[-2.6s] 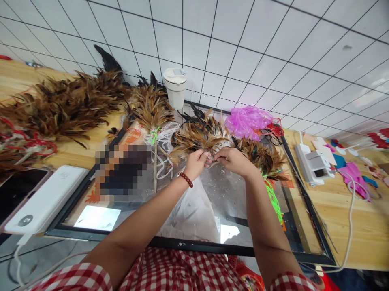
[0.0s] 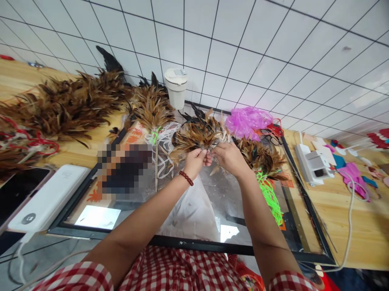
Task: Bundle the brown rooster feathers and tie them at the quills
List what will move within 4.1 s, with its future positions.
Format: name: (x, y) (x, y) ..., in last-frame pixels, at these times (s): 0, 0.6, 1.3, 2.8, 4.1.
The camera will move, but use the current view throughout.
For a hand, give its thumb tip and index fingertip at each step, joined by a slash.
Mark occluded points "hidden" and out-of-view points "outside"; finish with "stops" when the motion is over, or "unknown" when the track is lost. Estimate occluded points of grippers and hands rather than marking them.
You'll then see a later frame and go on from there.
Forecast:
left hand: (208, 149)/(209, 154) (204, 147)/(205, 153) (211, 149)/(208, 156) (201, 142)/(201, 148) (205, 145)/(204, 149)
right hand: (214, 154)/(212, 155) (215, 158)/(217, 157) (219, 140)/(221, 143) (218, 152)/(216, 153) (207, 151)/(211, 148)

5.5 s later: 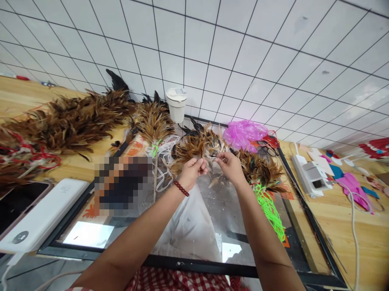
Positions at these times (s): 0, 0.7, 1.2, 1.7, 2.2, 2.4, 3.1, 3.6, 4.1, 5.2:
small bundle of brown rooster feathers: (193, 152) (194, 154) (189, 150) (191, 152) (193, 153) (195, 153) (201, 154) (221, 155) (215, 161) (200, 175)
left hand: (206, 158)/(205, 164) (206, 160)/(205, 164) (202, 155)/(201, 161) (203, 156)/(202, 162) (206, 159)/(205, 163) (205, 158)/(205, 163) (211, 163)/(208, 168) (215, 167)/(212, 163) (206, 159)/(203, 158) (207, 159)/(206, 163)
right hand: (214, 161)/(214, 160) (208, 160)/(210, 163) (211, 163)/(211, 162) (213, 156)/(214, 161) (211, 155)/(212, 155) (209, 157)/(209, 159) (210, 161)/(208, 161) (213, 157)/(215, 164) (205, 161)/(207, 160) (267, 197)/(264, 196)

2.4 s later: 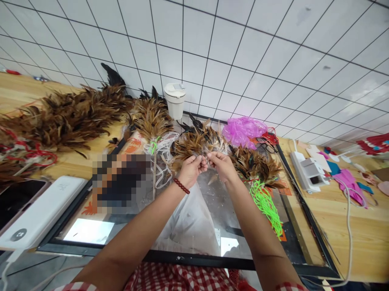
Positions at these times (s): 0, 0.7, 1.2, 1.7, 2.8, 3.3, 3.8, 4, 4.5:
small bundle of brown rooster feathers: (194, 150) (200, 151) (220, 152) (215, 158) (199, 172) (202, 174) (200, 174) (203, 175) (210, 182)
neon green string piece: hidden hidden hidden hidden hidden (264, 195) (351, 207) (337, 205) (222, 174)
left hand: (205, 155)/(204, 160) (210, 160)/(208, 165) (215, 164)/(212, 160) (205, 156)/(202, 155) (207, 156)/(206, 160) (208, 157)/(206, 161) (207, 156)/(206, 161) (211, 160)/(209, 163) (224, 173)/(221, 177)
right hand: (208, 154)/(208, 156) (209, 158)/(208, 158) (213, 154)/(215, 161) (205, 158)/(206, 157) (266, 193)/(263, 192) (266, 196)/(265, 197) outside (362, 207)/(364, 200) (217, 168)/(215, 170)

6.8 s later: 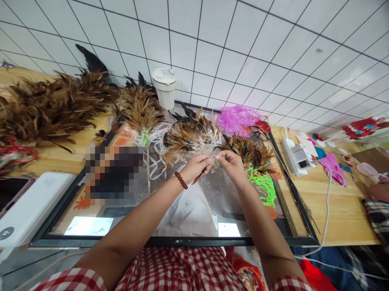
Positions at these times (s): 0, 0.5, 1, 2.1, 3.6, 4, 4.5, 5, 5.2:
small bundle of brown rooster feathers: (202, 171) (205, 171) (207, 167) (210, 172) (200, 162) (199, 158) (196, 160) (206, 166) (207, 169)
neon green string piece: (216, 164) (215, 163) (219, 158) (213, 167) (205, 157) (201, 146) (204, 151) (214, 160) (214, 168)
left hand: (216, 159)/(212, 165) (218, 161)/(215, 168) (218, 160)/(215, 166) (223, 174)/(218, 181) (206, 159)/(205, 163) (207, 150)/(209, 159) (205, 149)/(203, 149) (215, 162)/(213, 167) (216, 166)/(214, 172)
right hand: (217, 156)/(217, 158) (215, 158)/(215, 161) (226, 154)/(223, 150) (202, 154)/(202, 153) (213, 157)/(208, 159) (211, 150)/(208, 141) (209, 155)/(208, 157) (215, 152)/(216, 154) (215, 154)/(214, 155)

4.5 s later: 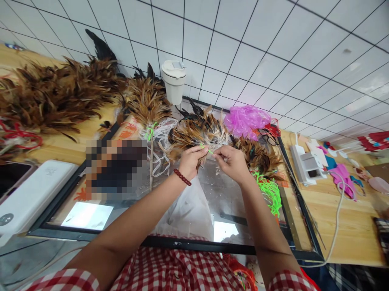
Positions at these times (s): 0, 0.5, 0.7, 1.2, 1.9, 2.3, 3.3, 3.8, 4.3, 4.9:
small bundle of brown rooster feathers: (201, 159) (211, 167) (212, 170) (204, 165) (213, 169) (212, 167) (208, 163) (206, 157) (203, 153) (206, 155)
neon green string piece: (210, 151) (220, 161) (219, 169) (211, 163) (220, 165) (220, 158) (214, 160) (211, 151) (205, 150) (206, 150)
left hand: (211, 149)/(209, 149) (221, 163)/(218, 169) (221, 168)/(219, 174) (214, 153)/(210, 158) (222, 167)/(217, 173) (220, 162)/(214, 170) (217, 159)/(216, 160) (215, 154)/(214, 154) (207, 149)/(206, 149) (212, 149)/(207, 149)
right hand: (215, 155)/(213, 157) (222, 153)/(223, 155) (222, 155)/(220, 156) (212, 166)/(214, 169) (220, 159)/(223, 161) (226, 161)/(226, 158) (215, 160)/(214, 162) (215, 159)/(213, 152) (209, 158)/(205, 156) (211, 151)/(210, 152)

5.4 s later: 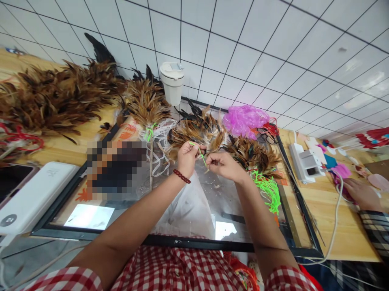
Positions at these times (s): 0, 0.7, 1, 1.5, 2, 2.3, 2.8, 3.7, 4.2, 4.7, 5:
small bundle of brown rooster feathers: (199, 151) (224, 145) (242, 148) (273, 154) (260, 154) stops
neon green string piece: (201, 154) (208, 150) (227, 150) (261, 163) (258, 170) hidden hidden hidden hidden hidden hidden
left hand: (201, 144)/(198, 147) (200, 143)/(197, 146) (200, 144)/(198, 147) (204, 147)/(202, 149) (205, 147)/(202, 149) (201, 146)/(200, 149) (205, 148)/(203, 150) (201, 145)/(200, 148) (201, 145)/(200, 148) (210, 152)/(210, 151) (202, 145)/(201, 149)
right hand: (209, 167)/(210, 169) (215, 147)/(217, 149) (240, 143)/(237, 140) (271, 154)/(270, 153) (274, 142)/(280, 135) (232, 144)/(227, 143) (221, 145)/(217, 145) (214, 170)/(212, 172) (216, 155)/(214, 153) (210, 147)/(211, 150) (203, 141)/(202, 135)

